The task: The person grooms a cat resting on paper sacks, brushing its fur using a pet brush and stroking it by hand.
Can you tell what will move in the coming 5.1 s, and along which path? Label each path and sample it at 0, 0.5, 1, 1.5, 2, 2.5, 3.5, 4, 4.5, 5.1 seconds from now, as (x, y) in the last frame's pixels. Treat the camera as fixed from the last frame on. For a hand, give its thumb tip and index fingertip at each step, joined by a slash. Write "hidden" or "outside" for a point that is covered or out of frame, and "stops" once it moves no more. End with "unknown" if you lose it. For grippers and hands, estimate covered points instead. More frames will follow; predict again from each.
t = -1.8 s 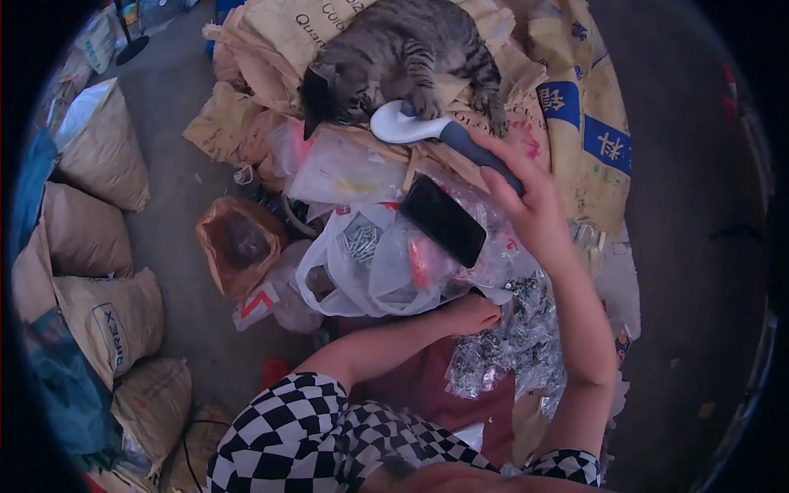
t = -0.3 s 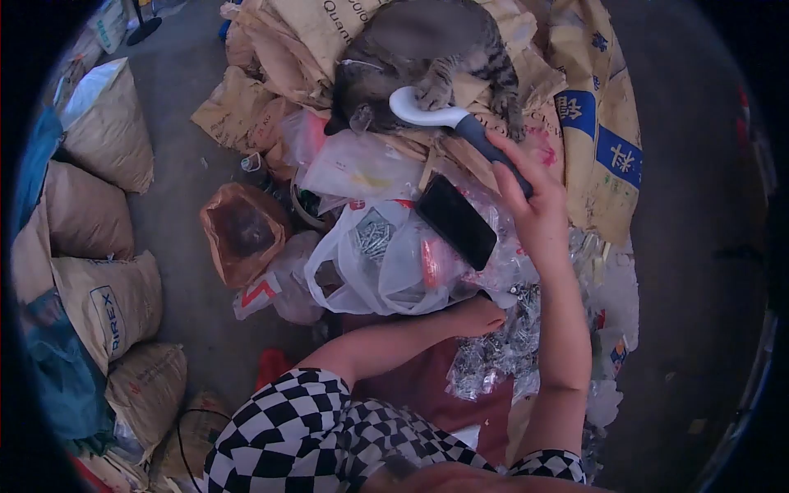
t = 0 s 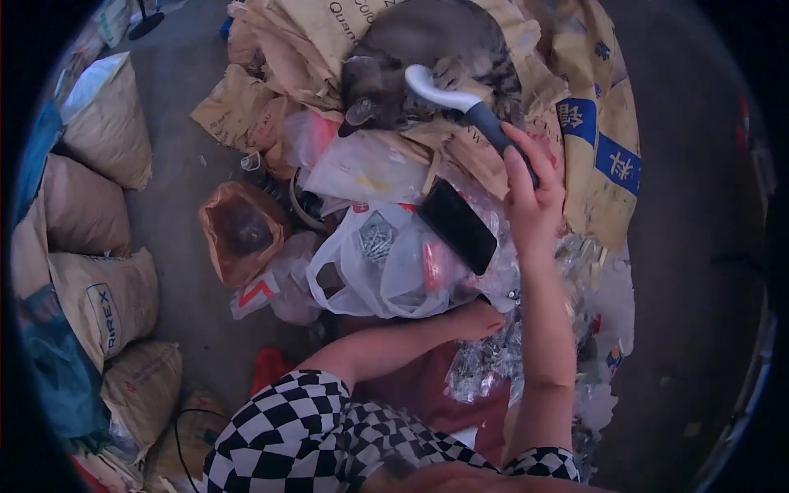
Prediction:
white and gray pet brush: (473, 107) (437, 56) (471, 126) (499, 125) (502, 132) (454, 96) (459, 106) (456, 86) (411, 59) (467, 112)
right hand: (505, 156)/(504, 135) (465, 87)/(466, 70) (509, 160)/(507, 140) (539, 164)/(528, 150) (538, 177)/(525, 159) (476, 157)/(482, 126) (478, 149)/(468, 114) (469, 136)/(465, 103) (425, 90)/(415, 55) (489, 150)/(484, 115)

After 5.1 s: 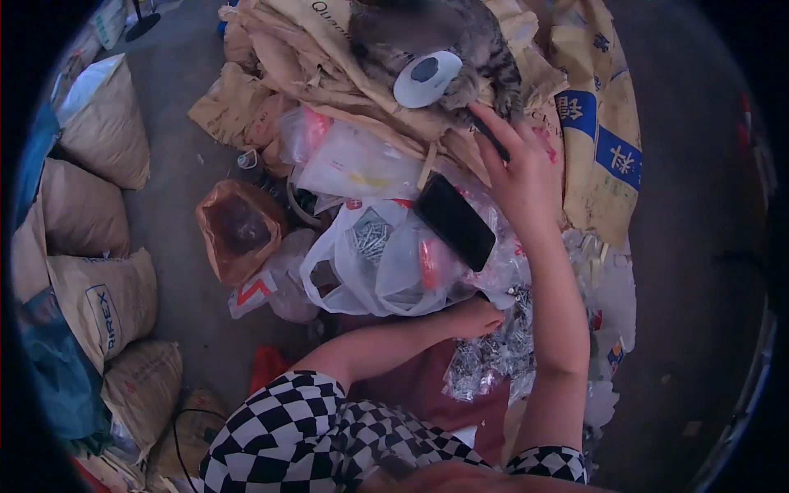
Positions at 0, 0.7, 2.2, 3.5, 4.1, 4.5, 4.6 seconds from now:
white and gray pet brush: (461, 104) (415, 53) (418, 53) (420, 52) (467, 106) (462, 94) (463, 77)
right hand: (484, 142)/(478, 106) (433, 91)/(429, 55) (436, 88)/(439, 51) (434, 84)/(448, 54) (480, 141)/(490, 107) (474, 140)/(481, 109) (472, 126)/(484, 97)

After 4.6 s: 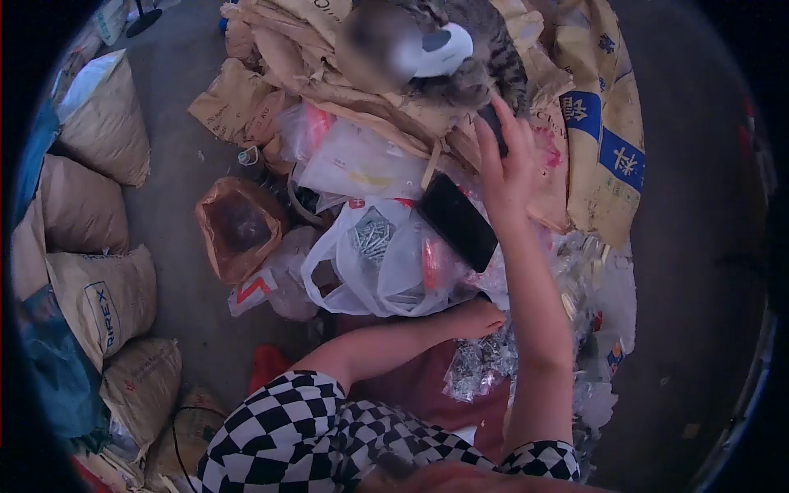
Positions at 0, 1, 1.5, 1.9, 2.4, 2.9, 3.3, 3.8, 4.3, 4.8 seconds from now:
white and gray pet brush: (470, 76) (476, 110) (510, 139) (552, 218) (499, 89) (495, 148) (507, 141) (454, 85) (482, 124) (503, 149)
right hand: (478, 126)/(491, 97) (491, 149)/(500, 115) (540, 192)/(545, 161) (570, 265)/(578, 236) (520, 142)/(529, 114) (521, 195)/(526, 168) (526, 191)/(533, 164) (466, 132)/(476, 104) (507, 166)/(513, 135) (530, 198)/(531, 174)

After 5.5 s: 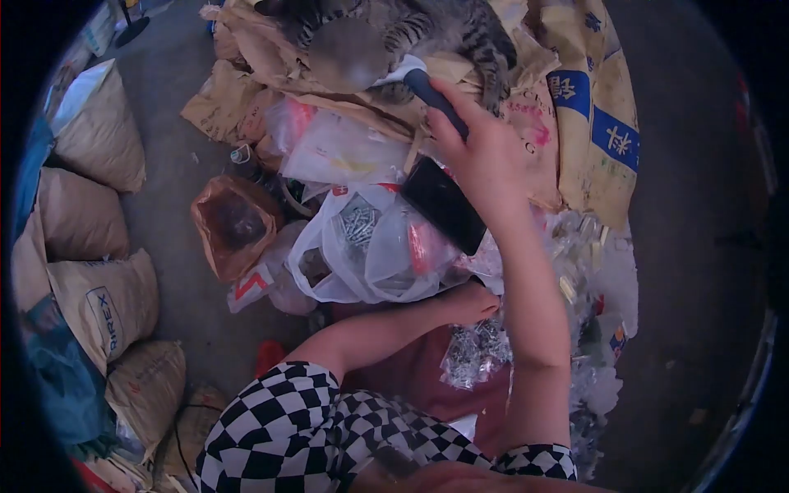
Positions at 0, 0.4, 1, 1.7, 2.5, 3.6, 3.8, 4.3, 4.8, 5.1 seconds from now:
white and gray pet brush: (414, 76) (464, 132) (514, 113) (442, 88) (480, 165) (434, 43) (443, 86) (485, 143) (543, 193) (589, 130)
right hand: (438, 116)/(443, 87) (504, 173)/(506, 139) (536, 161)/(541, 139) (468, 131)/(471, 105) (509, 214)/(512, 184) (462, 85)/(463, 61) (474, 127)/(473, 101) (509, 187)/(510, 160) (570, 234)/(573, 209) (608, 182)/(615, 159)

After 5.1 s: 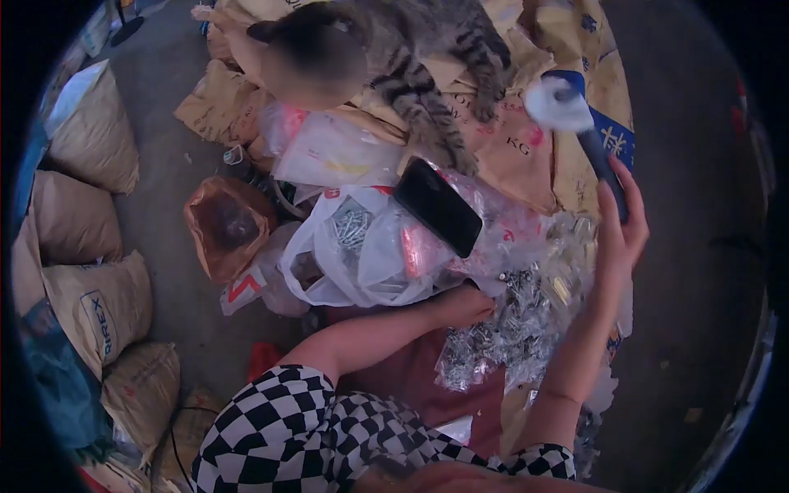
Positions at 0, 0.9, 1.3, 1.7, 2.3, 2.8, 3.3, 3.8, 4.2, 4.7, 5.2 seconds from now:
white and gray pet brush: (586, 132) (475, 115) (512, 148) (570, 91) (428, 3) (502, 56) (504, 121) (523, 166) (517, 209) (518, 253) (525, 286)
right hand: (604, 185)/(611, 162) (503, 155)/(500, 132) (538, 185)/(538, 164) (581, 141)/(591, 118) (466, 28)/(457, 13) (524, 95)/(521, 67) (527, 172)/(528, 139) (540, 213)/(550, 193) (537, 255)/(548, 235) (556, 286)/(562, 263) (571, 328)/(568, 301)

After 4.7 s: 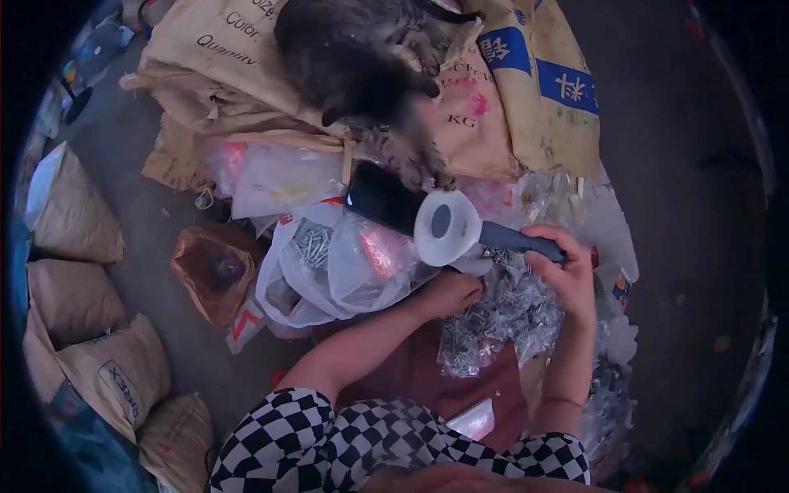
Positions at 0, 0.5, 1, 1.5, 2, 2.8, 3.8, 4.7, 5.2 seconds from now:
white and gray pet brush: (481, 232) (490, 266) (506, 260) (608, 277) (584, 292) (548, 274) (470, 166) outside outside
right hand: (530, 257)/(531, 231) (553, 299)/(540, 273) (538, 285)/(522, 275) (605, 312)/(589, 305) (584, 324)/(566, 319) (558, 309)/(545, 306) (494, 214)/(503, 184) outside outside

